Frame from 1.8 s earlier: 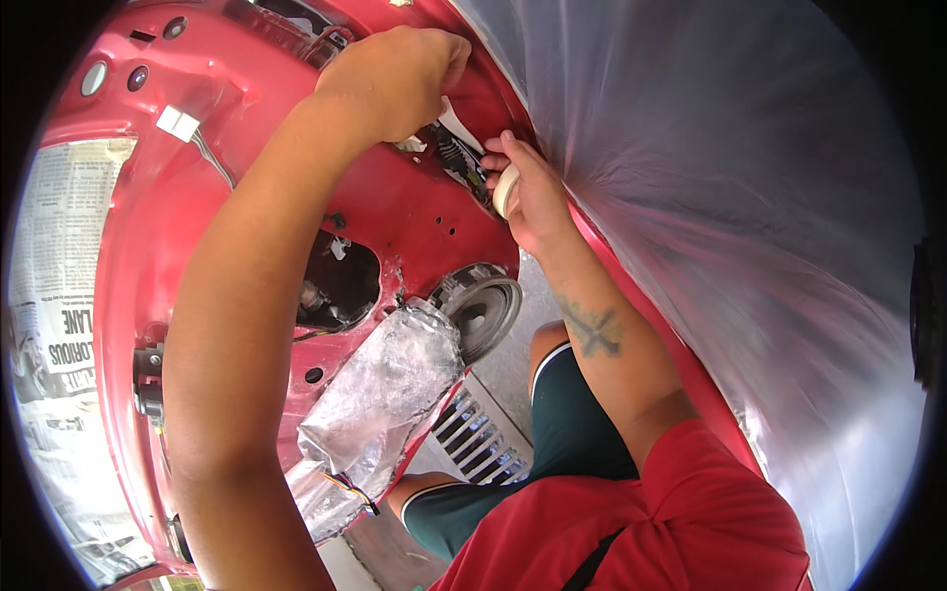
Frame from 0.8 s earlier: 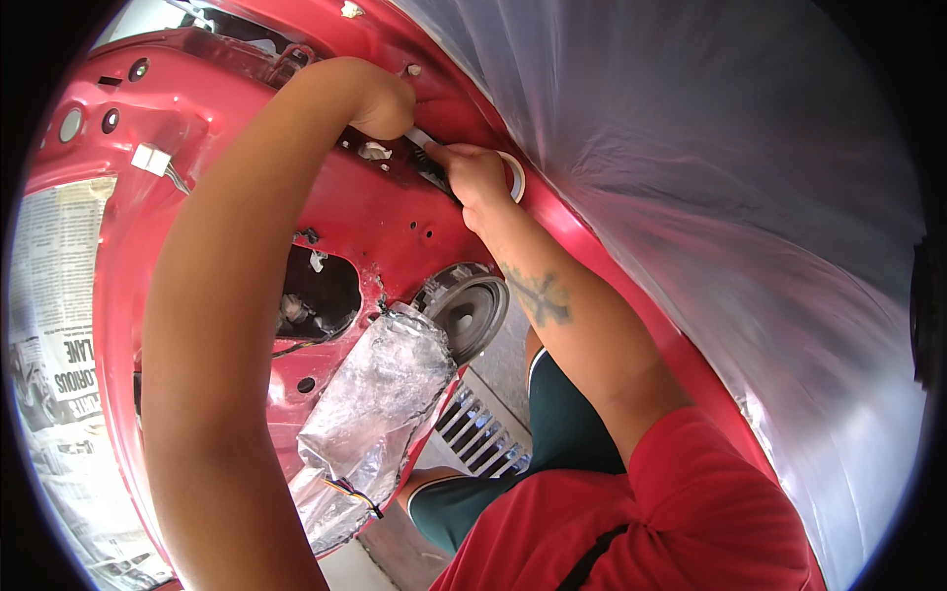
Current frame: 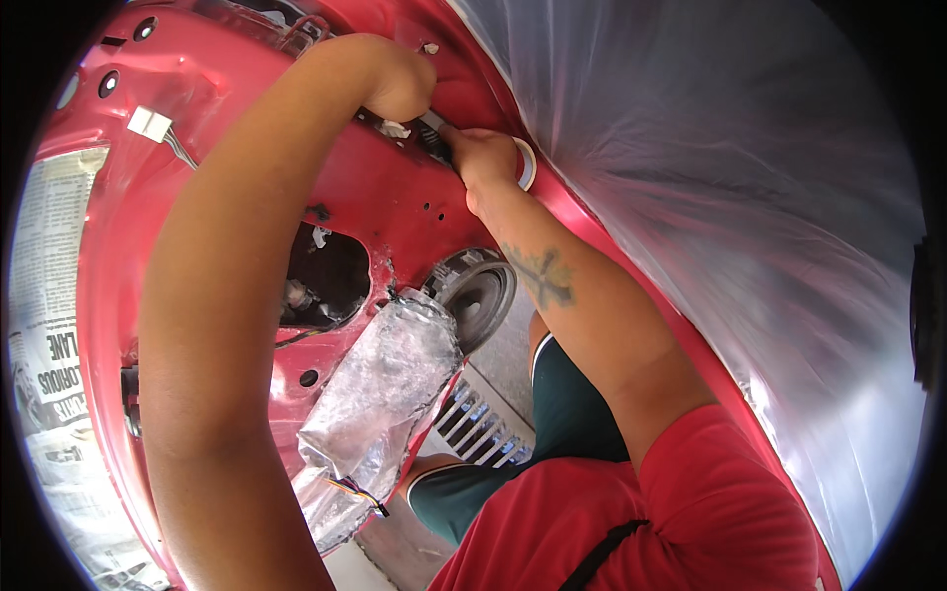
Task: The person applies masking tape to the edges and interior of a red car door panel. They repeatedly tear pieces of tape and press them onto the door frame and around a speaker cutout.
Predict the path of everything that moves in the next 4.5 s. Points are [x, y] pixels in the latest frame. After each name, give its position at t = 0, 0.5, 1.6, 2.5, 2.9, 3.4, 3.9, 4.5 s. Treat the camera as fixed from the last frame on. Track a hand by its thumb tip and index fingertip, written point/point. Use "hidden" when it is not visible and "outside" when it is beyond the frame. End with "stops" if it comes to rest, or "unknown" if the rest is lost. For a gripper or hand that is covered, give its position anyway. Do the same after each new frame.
masking tape roll: [519, 164] [516, 159] [521, 160] [505, 146] [503, 152] [504, 156] [502, 148] [494, 134]
right hand: [442, 128]/[446, 140] [434, 131]/[441, 143] [436, 128]/[448, 139] [446, 161]/[434, 140] [441, 160]/[428, 137] [449, 158]/[436, 129] [453, 161]/[440, 124] [460, 155]/[422, 111]

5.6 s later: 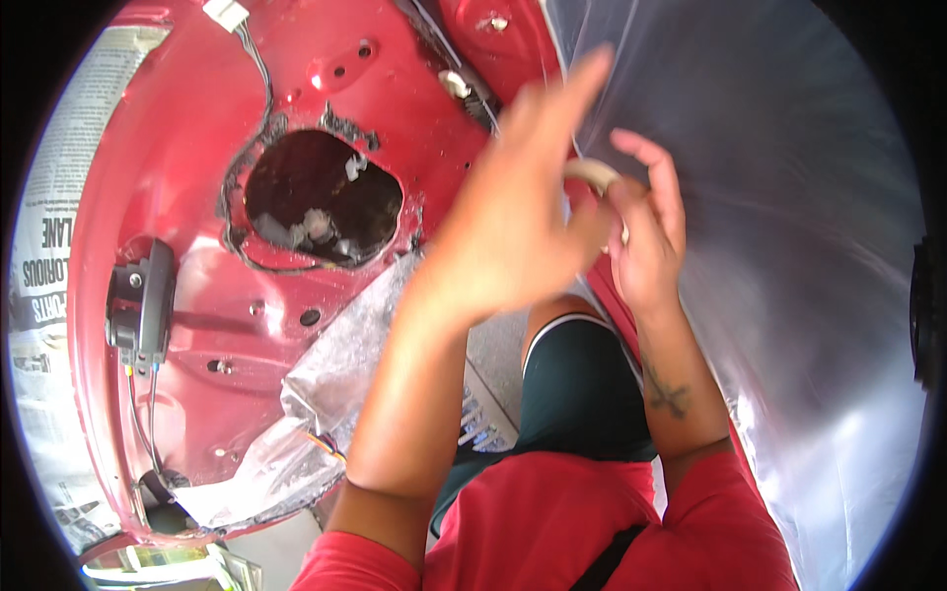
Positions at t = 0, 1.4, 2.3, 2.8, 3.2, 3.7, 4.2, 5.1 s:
masking tape roll: [595, 189] [510, 380] [513, 387] [518, 391] stops
left hand: [575, 168]/[587, 74] [502, 364]/[511, 349] [506, 372]/[516, 356] [511, 379]/[522, 362] stops
right hand: [612, 183]/[603, 145] [467, 103]/[444, 75] [476, 111]/[467, 98] [477, 127]/[453, 98] [467, 116]/[450, 91] [466, 106]/[461, 96] [469, 110]/[450, 74] [484, 129]/[459, 99]

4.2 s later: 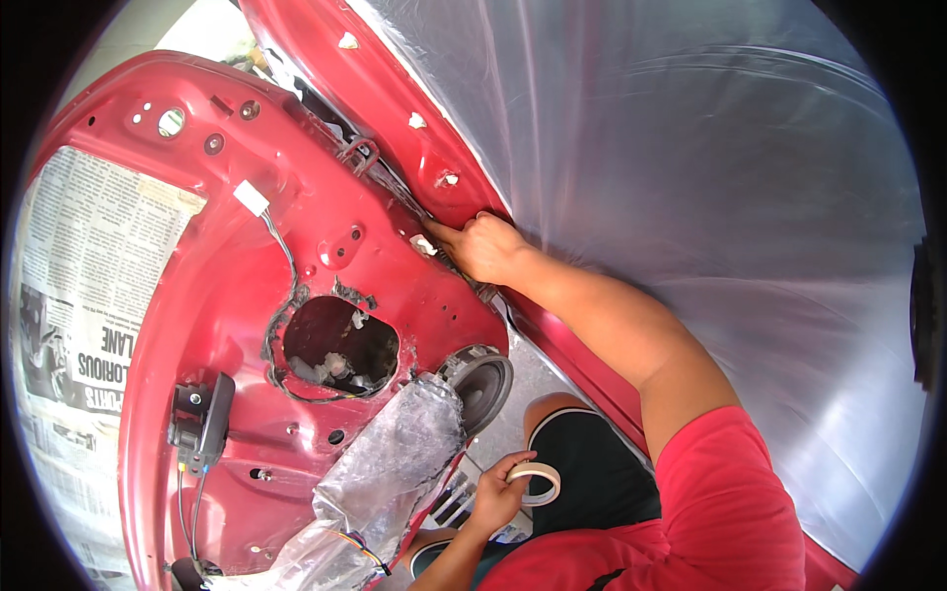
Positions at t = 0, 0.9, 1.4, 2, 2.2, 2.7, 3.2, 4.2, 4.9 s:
masking tape roll: [533, 483] [531, 483] [534, 476] [535, 480] [538, 478] [531, 480] [531, 483] [521, 477] [531, 344]
left hand: [526, 476]/[534, 455] [524, 475]/[531, 455] [528, 469]/[535, 452] [531, 473]/[537, 457] [533, 469]/[540, 452] [527, 473]/[533, 458] [526, 476]/[531, 461] [514, 470]/[521, 457] [510, 389]/[493, 363]
right hand: [451, 251]/[431, 221] [464, 266]/[441, 243] [453, 262]/[442, 251] [456, 260]/[433, 244] [455, 261]/[436, 241] [465, 270]/[444, 256] [466, 251]/[442, 223] [494, 271]/[462, 239] [556, 379]/[554, 365]

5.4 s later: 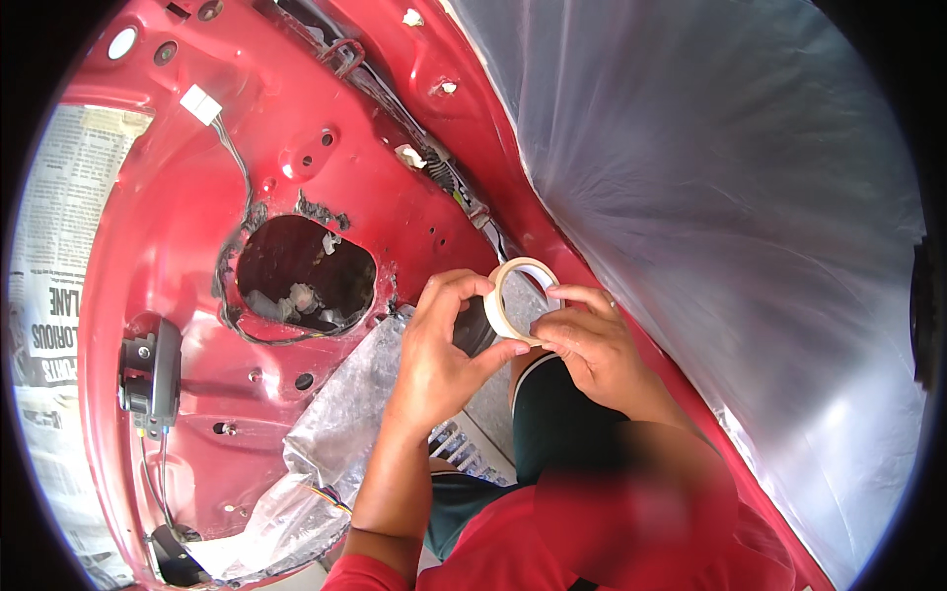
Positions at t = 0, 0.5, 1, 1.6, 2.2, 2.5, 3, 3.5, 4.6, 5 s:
masking tape roll: [522, 301] [533, 333] [547, 332] [522, 332] [519, 364] [518, 374] [515, 404] [502, 413] [509, 420] [489, 363]
masking tape strip: hidden hidden [519, 345] [423, 274] [483, 260] [476, 161] [434, 170] stops
left hand: [522, 345]/[490, 288] [502, 346]/[493, 323] [496, 352]/[491, 350] [450, 342]/[428, 314] [491, 327]/[465, 285] [499, 337]/[460, 292] [496, 370]/[467, 330] [483, 379]/[456, 343] [493, 389]/[470, 350] [444, 332]/[429, 302]
right hand: [553, 341]/[541, 335] [562, 367]/[552, 357] [538, 331]/[537, 294] [531, 316]/[530, 290] [489, 259]/[484, 260] [484, 164]/[486, 164] [441, 171]/[445, 167] [441, 169]/[452, 167] [471, 186]/[436, 158] [520, 323]/[497, 330]

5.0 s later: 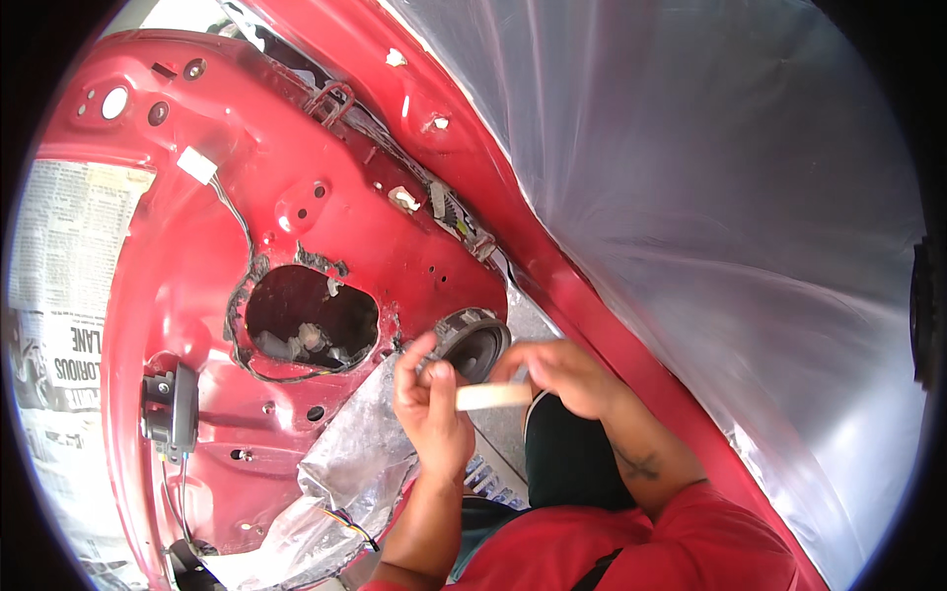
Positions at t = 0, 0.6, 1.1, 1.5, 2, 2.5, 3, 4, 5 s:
masking tape roll: [493, 394] [521, 317] [533, 352] [532, 355] [546, 372] [542, 344] [511, 397] [502, 425] [501, 426]
masking tape strip: hidden hidden hidden hidden [520, 387] [473, 371] [492, 326] [439, 199] [440, 200]
left hand: [449, 365]/[434, 336] [516, 363]/[490, 325] [525, 389]/[504, 363] [493, 370]/[491, 357] [512, 393]/[504, 390] [459, 395]/[445, 389] [482, 370]/[467, 348] [479, 403]/[458, 373] [479, 405]/[457, 375]
right hand: [521, 356]/[500, 362] [528, 370]/[524, 344] [532, 397]/[520, 374] [530, 405]/[518, 377] [552, 380]/[537, 339] [543, 335]/[536, 309] [503, 322]/[495, 312] [454, 204]/[458, 198] [463, 224]/[456, 211]

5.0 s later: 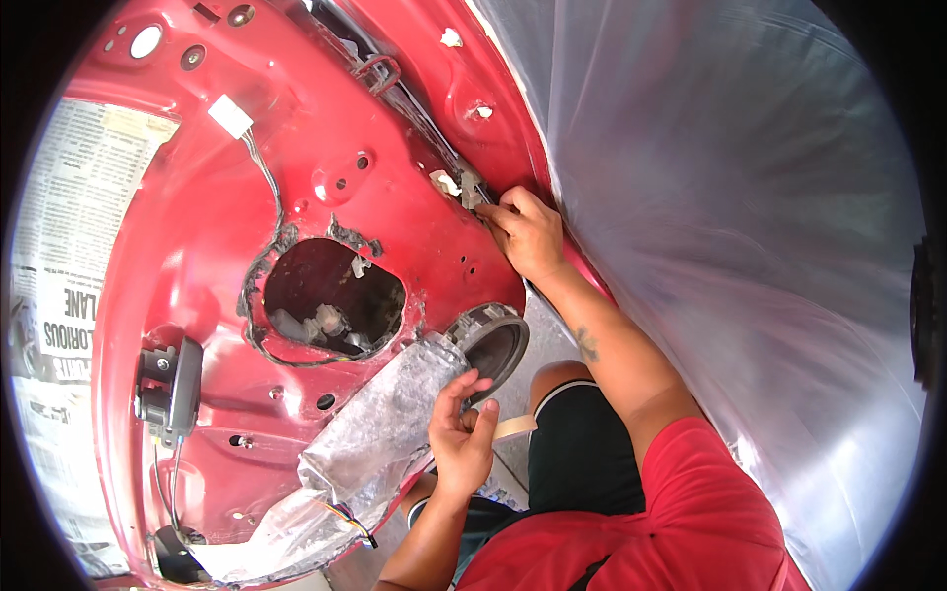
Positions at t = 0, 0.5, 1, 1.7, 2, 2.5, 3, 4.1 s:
masking tape roll: [513, 427] [512, 425] [520, 429] [557, 299] [557, 299] [558, 327] [548, 358] [520, 382]
left hand: [492, 404]/[472, 372] [490, 405]/[471, 373] [499, 407]/[481, 377] [496, 323]/[478, 297] [553, 346]/[531, 300] [545, 364]/[530, 351] [510, 368]/[505, 356] [494, 367]/[474, 344]
right hand: [488, 218]/[482, 205] [482, 205]/[476, 184] [486, 216]/[480, 191] [555, 358]/[559, 331] [552, 354]/[552, 322] [551, 372]/[541, 344] [540, 408]/[536, 379] [518, 348]/[510, 332]

